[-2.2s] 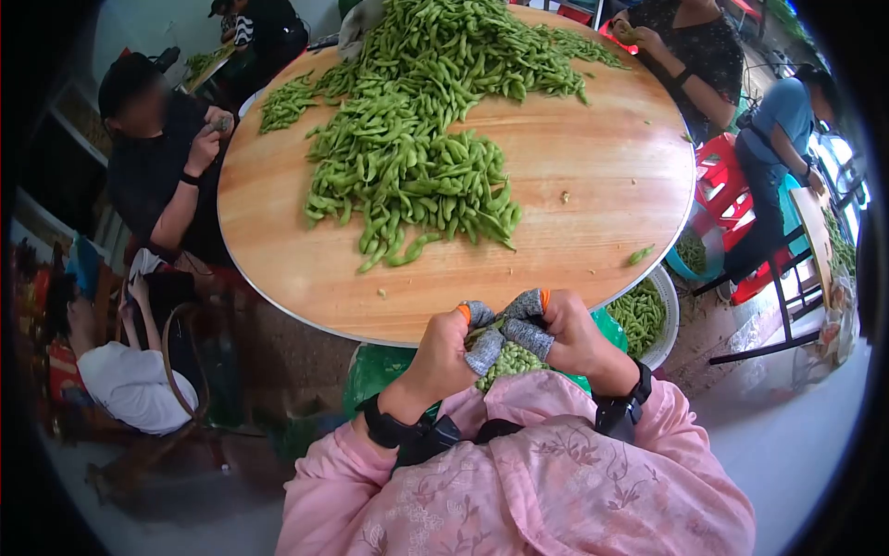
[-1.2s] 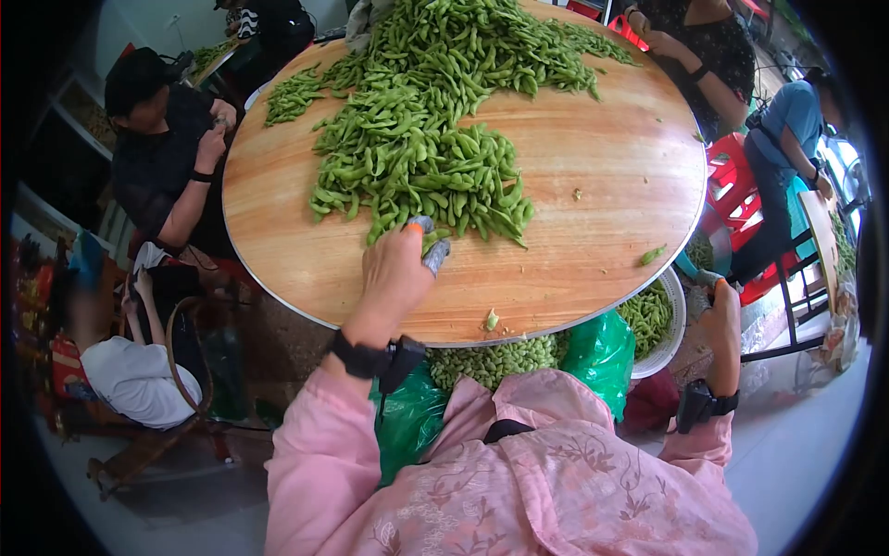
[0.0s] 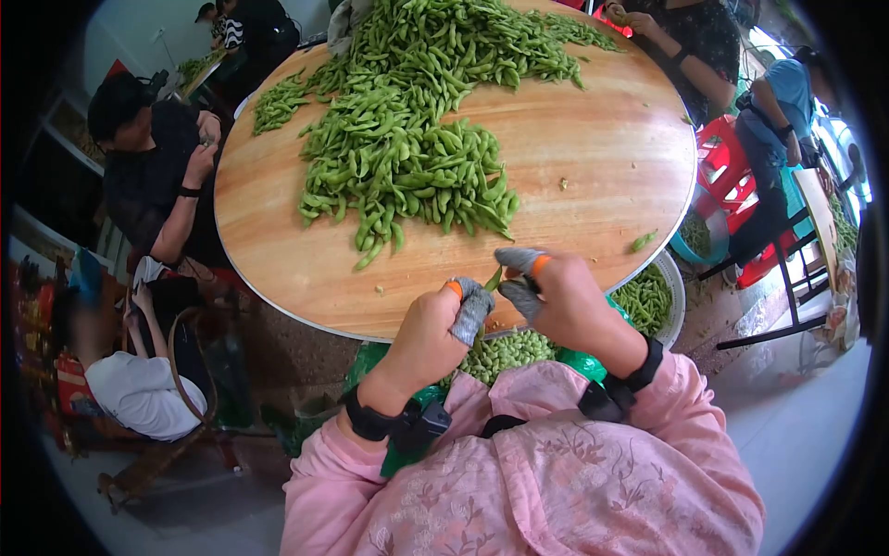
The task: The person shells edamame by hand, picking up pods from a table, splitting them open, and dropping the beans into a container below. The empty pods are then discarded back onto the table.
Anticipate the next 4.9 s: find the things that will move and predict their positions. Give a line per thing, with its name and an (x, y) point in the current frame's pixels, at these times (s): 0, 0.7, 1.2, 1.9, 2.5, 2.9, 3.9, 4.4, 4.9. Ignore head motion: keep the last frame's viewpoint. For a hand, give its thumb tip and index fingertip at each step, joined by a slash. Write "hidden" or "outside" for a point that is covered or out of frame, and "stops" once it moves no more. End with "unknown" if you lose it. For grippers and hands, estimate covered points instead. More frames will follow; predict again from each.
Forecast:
green edamame pod: (492, 282) (514, 308) (510, 303) (497, 305) (489, 308) hidden hidden hidden hidden
green edamame pod: hidden hidden hidden hidden hidden (476, 330) (466, 317) (465, 305) (510, 315)
left hand: (481, 304)/(483, 305) (495, 336)/(493, 321) (499, 324)/(499, 322) (500, 320)/(495, 320) (488, 322)/(494, 319) (483, 347)/(467, 328) (497, 374)/(491, 357) (473, 313)/(458, 294) (491, 328)/(492, 302)
right hand: (515, 293)/(506, 275) (535, 304)/(522, 323) (529, 300)/(518, 305) (510, 308)/(507, 312) (505, 322)/(503, 321) (661, 296)/(661, 280) (534, 312)/(523, 293) (553, 317)/(543, 295) (521, 331)/(512, 315)

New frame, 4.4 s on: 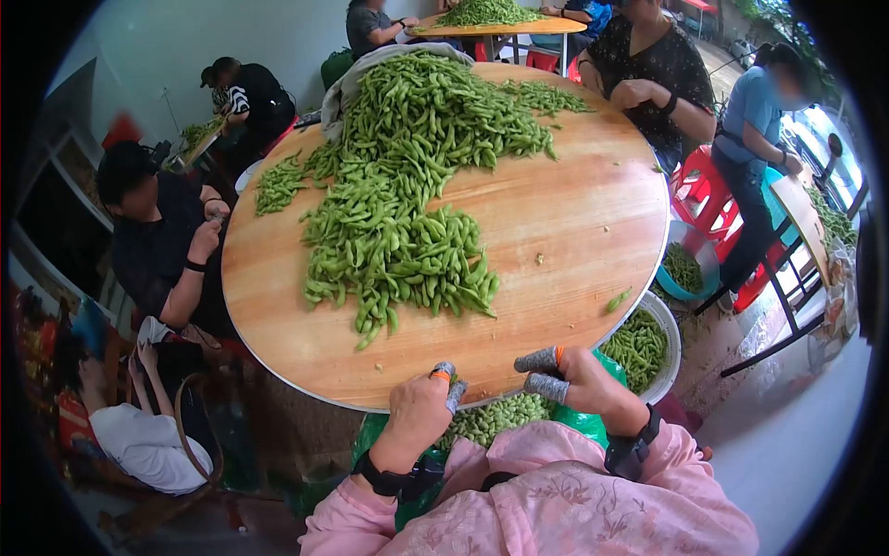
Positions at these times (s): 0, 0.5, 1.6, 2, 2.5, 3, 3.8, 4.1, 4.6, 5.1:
green edamame pod: (453, 378) (488, 385) (497, 393) (492, 393) (490, 390) hidden hidden hidden hidden hidden
green edamame pod: hidden hidden hidden hidden hidden (478, 389) (494, 382) (493, 365) (497, 370) (488, 369)
left hand: (461, 384)/(448, 368) (474, 397)/(474, 375) (480, 418)/(477, 404) (487, 404)/(485, 392) (485, 401)/(488, 396) (471, 398)/(474, 383) (472, 400)/(479, 382) (483, 397)/(480, 381) (482, 401)/(478, 388) (472, 392)/(476, 394)
right hand: (530, 382)/(521, 364) (500, 397)/(492, 385) (509, 390)/(503, 397) (500, 389)/(500, 396) (507, 403)/(503, 399) (503, 382)/(500, 389) (510, 368)/(506, 371) (506, 377)/(502, 387) (504, 380)/(505, 391) (493, 388)/(492, 388)

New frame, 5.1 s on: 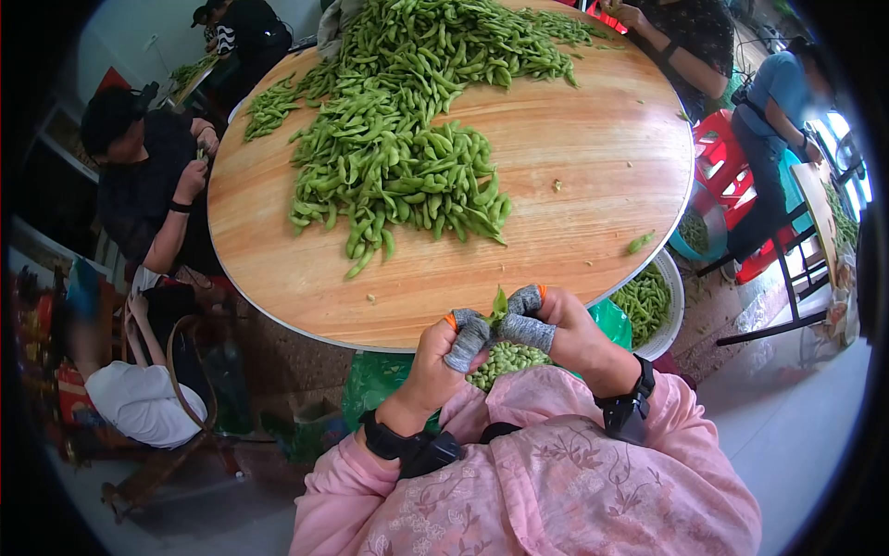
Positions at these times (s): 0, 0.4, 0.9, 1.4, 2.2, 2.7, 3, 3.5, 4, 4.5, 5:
green edamame pod: (499, 306) (507, 318) (504, 309) (489, 318) (549, 290) hidden hidden hidden hidden hidden hidden
green edamame pod: hidden hidden hidden hidden hidden hidden hidden hidden hidden (399, 250) (504, 314)
left hand: (478, 332)/(483, 334) (492, 342)/(493, 344) (477, 330)/(476, 323) (478, 330)/(482, 316) (481, 336)/(489, 312) (497, 342)/(504, 321) (504, 358)/(506, 322) (507, 365)/(508, 322) (483, 360)/(489, 343) (386, 250)/(383, 249) (496, 327)/(492, 306)
right hand: (504, 329)/(502, 328) (514, 334)/(503, 331) (510, 316)/(499, 320) (497, 334)/(488, 325) (554, 302)/(543, 296) (598, 327)/(594, 313) (528, 353)/(516, 340) (516, 355)/(514, 358) (667, 295)/(668, 287) (630, 295)/(629, 278) (523, 314)/(505, 304)

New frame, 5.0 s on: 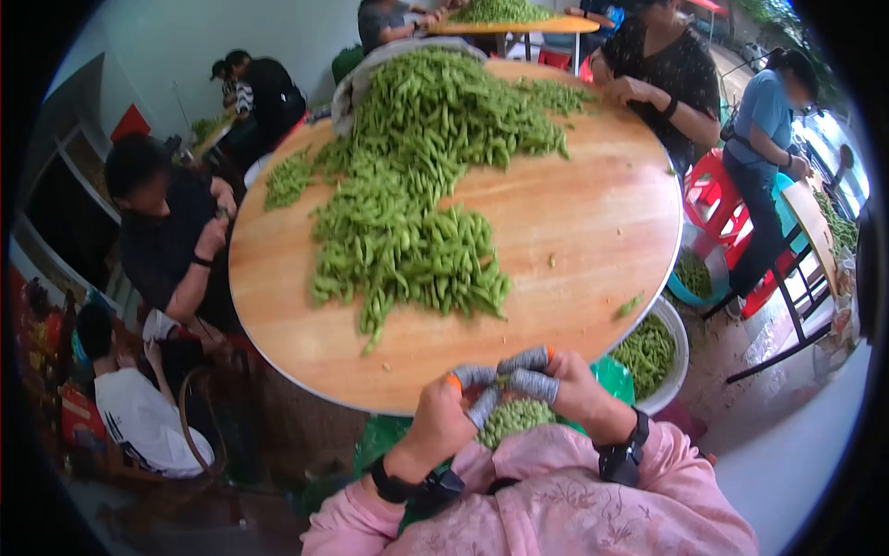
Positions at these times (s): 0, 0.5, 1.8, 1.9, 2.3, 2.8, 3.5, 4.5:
green edamame pod: (501, 379) (498, 387) (496, 390) (488, 398) (497, 405) hidden hidden hidden
green edamame pod: (372, 341) (372, 341) (372, 341) (372, 341) (372, 341) (370, 335) (481, 383) (495, 380)
left hand: (495, 391)/(491, 373) (495, 406)/(494, 403) (482, 395)/(490, 400) (494, 395)/(499, 399) (488, 414)/(499, 412) (384, 354)/(366, 340) (468, 399)/(461, 385) (473, 410)/(472, 396)
right hand: (517, 379)/(502, 371) (524, 379)/(513, 369) (514, 394)/(509, 393) (509, 393)/(506, 394) (507, 411)/(509, 411) (654, 361)/(658, 355) (497, 371)/(482, 373) (507, 380)/(503, 398)

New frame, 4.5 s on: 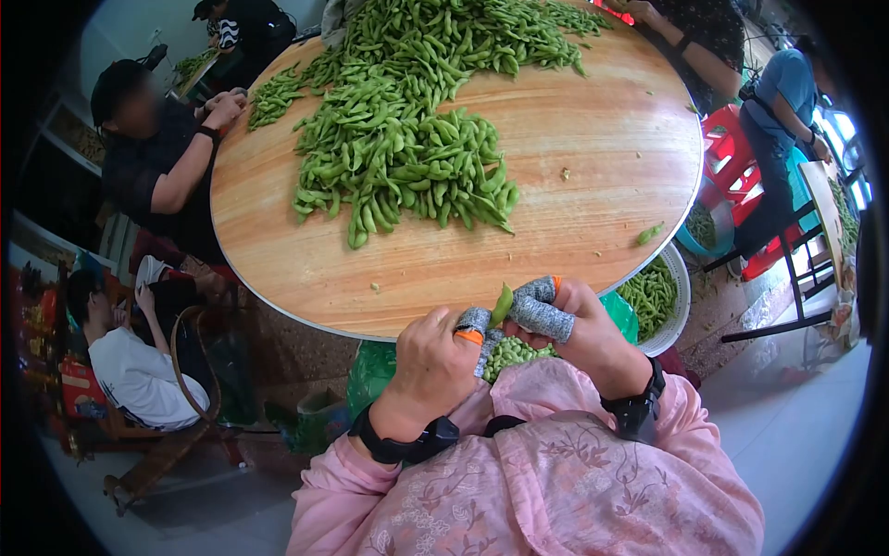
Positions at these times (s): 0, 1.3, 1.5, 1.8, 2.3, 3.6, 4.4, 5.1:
green edamame pod: (501, 304) (494, 318) (498, 323) (495, 330) (492, 333) hidden hidden hidden
bunch of edamame pods: (460, 163) (460, 163) (460, 163) (460, 163) (460, 163) (460, 163) (433, 175) (431, 236)
left hand: (475, 339)/(474, 322) (488, 337)/(498, 325) (486, 338)/(483, 320) (500, 353)/(495, 345) (490, 346)/(490, 349) (504, 374)/(520, 358) (402, 259)/(355, 210) (402, 221)/(395, 207)
right hand: (519, 304)/(513, 327) (513, 321)/(509, 326) (511, 327)/(513, 328) (508, 348)/(506, 346) (510, 356)/(502, 347) (684, 291)/(683, 285) (473, 171)/(456, 154) (567, 252)/(561, 239)

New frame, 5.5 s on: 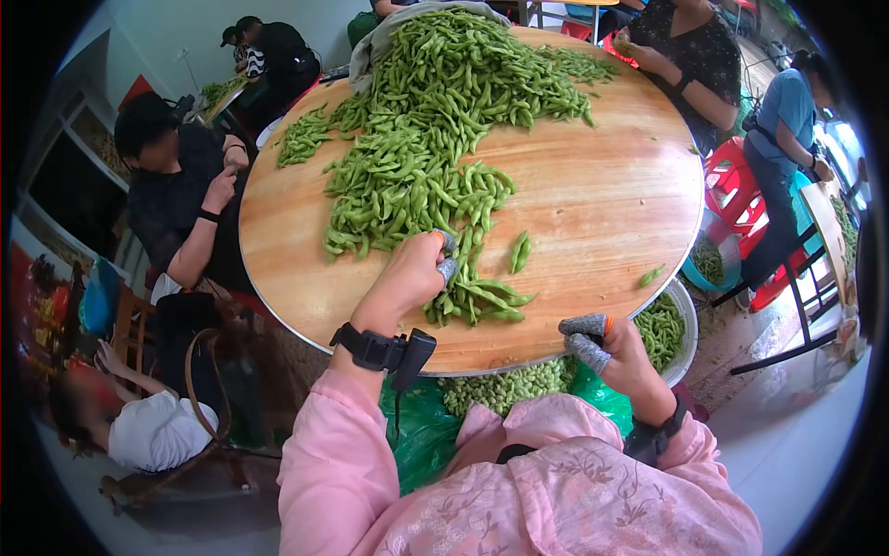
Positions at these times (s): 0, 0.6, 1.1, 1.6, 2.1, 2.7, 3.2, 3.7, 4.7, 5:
green edamame pod: (444, 259) (507, 321) (491, 317) (515, 343) (520, 342) (515, 356) (518, 366) (517, 373) hidden hidden
green edamame pod: hidden hidden hidden hidden hidden hidden hidden hidden (474, 353) (508, 345)
left hand: (448, 264)/(448, 247) (488, 330)/(488, 310) (492, 337)/(497, 330) (508, 363)/(512, 366) (516, 369)/(514, 365) (500, 360)/(502, 358) (512, 382)/(515, 389) (516, 383)/(519, 387) (497, 359)/(499, 345) (505, 369)/(503, 339)
right hand: (574, 341)/(567, 330) (516, 335)/(510, 340) (522, 329)/(509, 326) (533, 349)/(517, 353) (531, 347)/(522, 353) (526, 367)/(523, 369) (525, 378)/(521, 380) (525, 381)/(524, 384) (542, 357)/(527, 341) (526, 347)/(514, 350)

